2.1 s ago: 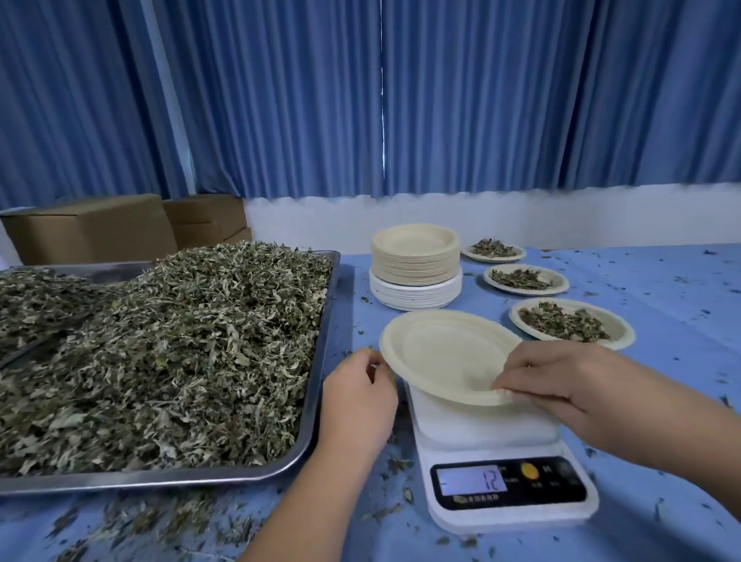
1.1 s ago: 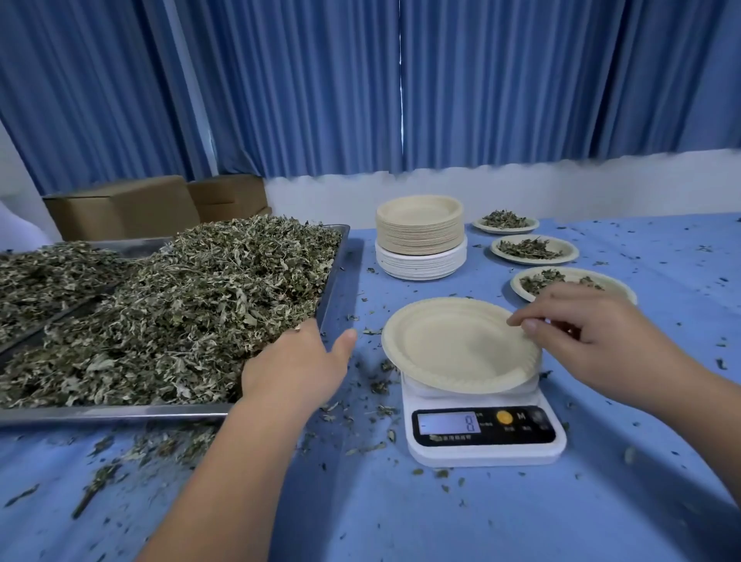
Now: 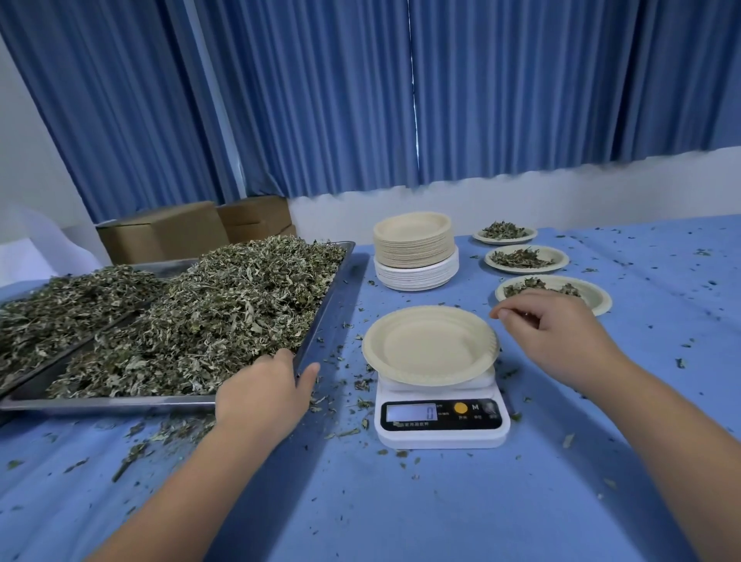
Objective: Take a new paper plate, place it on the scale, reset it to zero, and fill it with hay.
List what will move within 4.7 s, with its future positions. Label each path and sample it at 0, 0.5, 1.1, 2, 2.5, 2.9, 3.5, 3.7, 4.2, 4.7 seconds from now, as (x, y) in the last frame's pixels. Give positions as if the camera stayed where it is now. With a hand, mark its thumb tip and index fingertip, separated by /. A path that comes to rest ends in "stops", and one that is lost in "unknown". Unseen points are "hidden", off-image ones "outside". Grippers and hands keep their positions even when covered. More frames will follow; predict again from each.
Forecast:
handful of hay: hidden (277, 355) (352, 283) (436, 344) (436, 344) (436, 344) (436, 344) (436, 344) (436, 344) hidden
handful of hay: hidden hidden hidden hidden hidden hidden (271, 321) (268, 316) (365, 273) (444, 333)
left hand: (315, 356)/(285, 368) (303, 346)/(280, 365) (370, 271)/(354, 294) (376, 282)/(375, 289) (296, 347)/(306, 324) (277, 353)/(289, 356) (279, 333)/(287, 319) (277, 325)/(284, 311) (370, 266)/(373, 259) (409, 280)/(407, 276)

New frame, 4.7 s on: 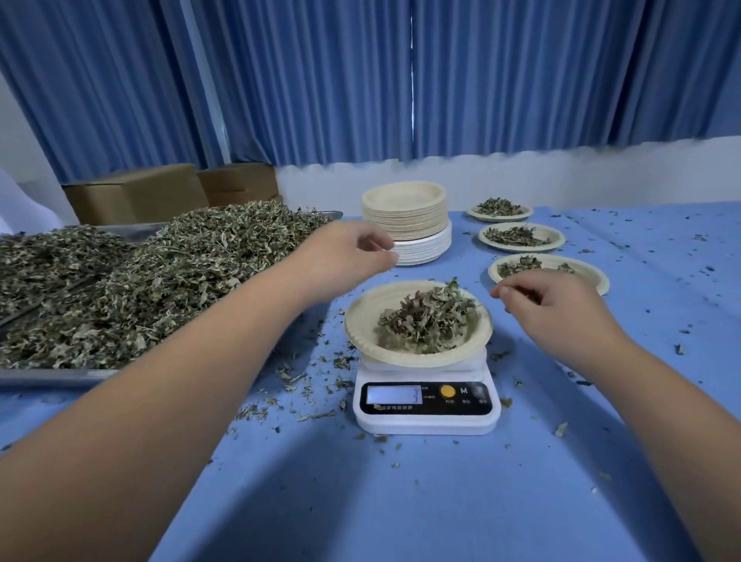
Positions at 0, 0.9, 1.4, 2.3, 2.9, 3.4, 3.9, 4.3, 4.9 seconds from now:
handful of hay: hidden hidden hidden hidden hidden hidden (234, 308) (230, 296) (309, 257)
left hand: (400, 250)/(397, 246) (292, 304)/(277, 308) (299, 306)/(273, 307) (287, 327)/(264, 346) (265, 295)/(236, 334) (264, 280)/(233, 319) (245, 310)/(254, 295) (231, 279)/(239, 288) (320, 229)/(334, 255)
right hand: (507, 289)/(491, 297) (463, 290)/(443, 285) (481, 284)/(467, 296) (483, 285)/(469, 298) (484, 283)/(474, 295) (488, 281)/(475, 294) (488, 283)/(478, 297) stops

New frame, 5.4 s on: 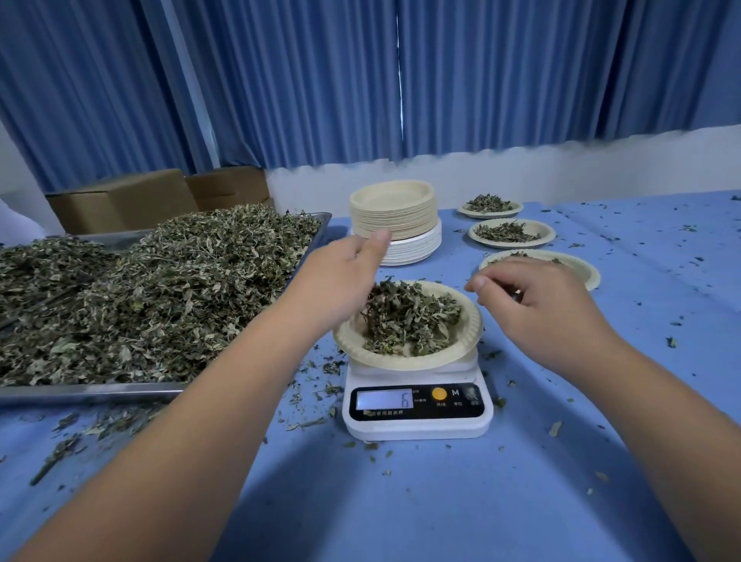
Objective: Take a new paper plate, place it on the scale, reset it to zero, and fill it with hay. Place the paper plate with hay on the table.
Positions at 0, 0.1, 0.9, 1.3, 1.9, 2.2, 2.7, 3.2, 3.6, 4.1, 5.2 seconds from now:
beige paper plate: (408, 326) (408, 326) (408, 326) (408, 326) (408, 326) (408, 326) (408, 326) (410, 327) (442, 316) (581, 334) (598, 324)
left hand: (386, 222)/(382, 247) (361, 216)/(373, 245) (270, 300)/(272, 313) (276, 318)/(261, 336) (273, 327)/(237, 363) (268, 324)/(236, 350) (248, 302)/(242, 319) (346, 303)/(346, 332) (343, 288)/(365, 295) (336, 296)/(352, 300) (341, 304)/(355, 307)
right hand: (478, 279)/(469, 297) (478, 280)/(470, 298) (505, 276)/(486, 283) (493, 289)/(477, 302) (490, 291)/(475, 305) (492, 289)/(474, 303) (493, 290)/(479, 305) (468, 298)/(468, 323) (509, 307)/(499, 302) (661, 339)/(647, 339) (683, 332)/(679, 330)

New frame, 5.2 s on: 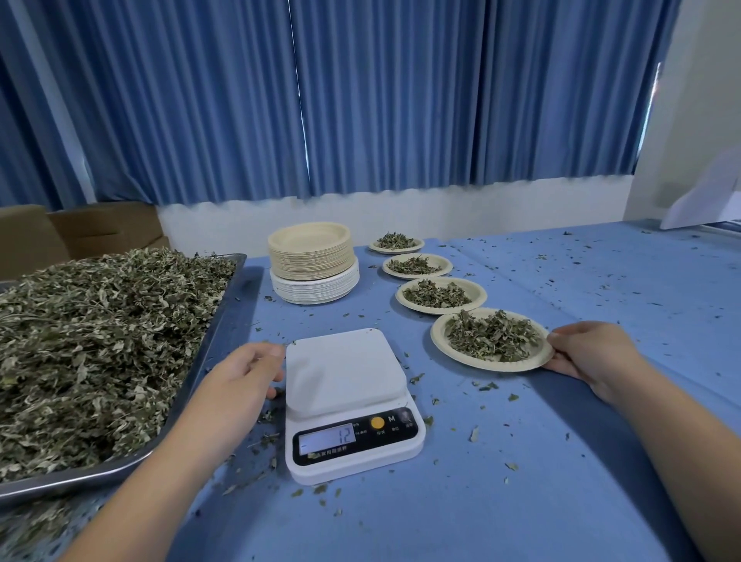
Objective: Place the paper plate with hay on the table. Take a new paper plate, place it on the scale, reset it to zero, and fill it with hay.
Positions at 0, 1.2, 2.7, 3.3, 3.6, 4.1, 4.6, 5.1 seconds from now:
beige paper plate: (309, 238) (308, 237) (311, 285) (339, 346) (335, 358) (335, 357) (341, 357) (341, 357)
left hand: (274, 348)/(289, 349) (266, 349)/(278, 360) (274, 352)/(278, 354) (247, 352)/(256, 336) (209, 356)/(176, 346) (215, 383)/(167, 394) (211, 396)/(162, 401) (212, 368)/(155, 419)
right hand: (549, 339)/(546, 337) (350, 259)/(341, 250) (334, 309)/(321, 310) (374, 376)/(351, 377) (367, 378)/(346, 379) (372, 354)/(363, 364) (377, 341)/(375, 355) (381, 338)/(379, 354)

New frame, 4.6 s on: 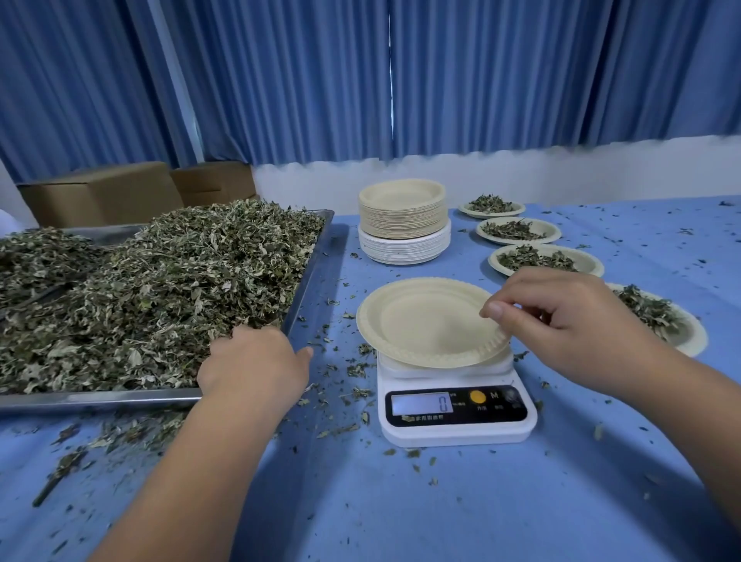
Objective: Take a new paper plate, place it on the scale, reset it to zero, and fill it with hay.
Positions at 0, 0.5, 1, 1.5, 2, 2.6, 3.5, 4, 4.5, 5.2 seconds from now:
handful of hay: hidden hidden (236, 310) (217, 294) (385, 227) (455, 318) (439, 323) (439, 323) (439, 323) hidden
handful of hay: hidden hidden hidden hidden hidden hidden hidden hidden (249, 326) (418, 304)
left hand: (306, 343)/(263, 341) (309, 317)/(258, 357) (262, 296)/(232, 299) (238, 271)/(217, 306) (395, 179)/(382, 228) (469, 274)/(444, 264) (310, 327)/(282, 328) (299, 359)/(260, 379) (285, 318)/(268, 345) (435, 221)/(413, 234)
right hand: (488, 308)/(483, 324) (494, 305)/(488, 323) (500, 301)/(496, 322) (508, 293)/(502, 314) stops

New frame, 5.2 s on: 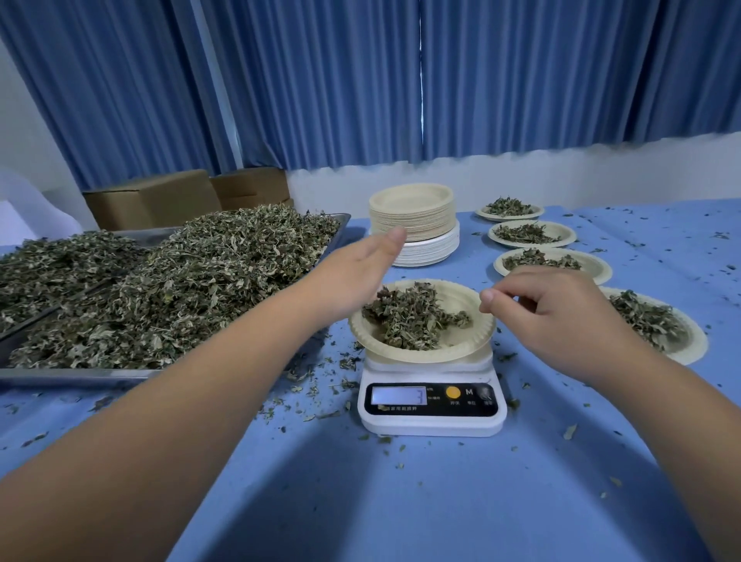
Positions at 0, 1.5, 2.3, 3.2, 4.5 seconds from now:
handful of hay: hidden hidden (237, 339) (420, 240) hidden
left hand: (408, 226)/(402, 238) (348, 262)/(357, 255) (216, 338)/(244, 332) (428, 243)/(443, 238) (304, 319)/(277, 342)

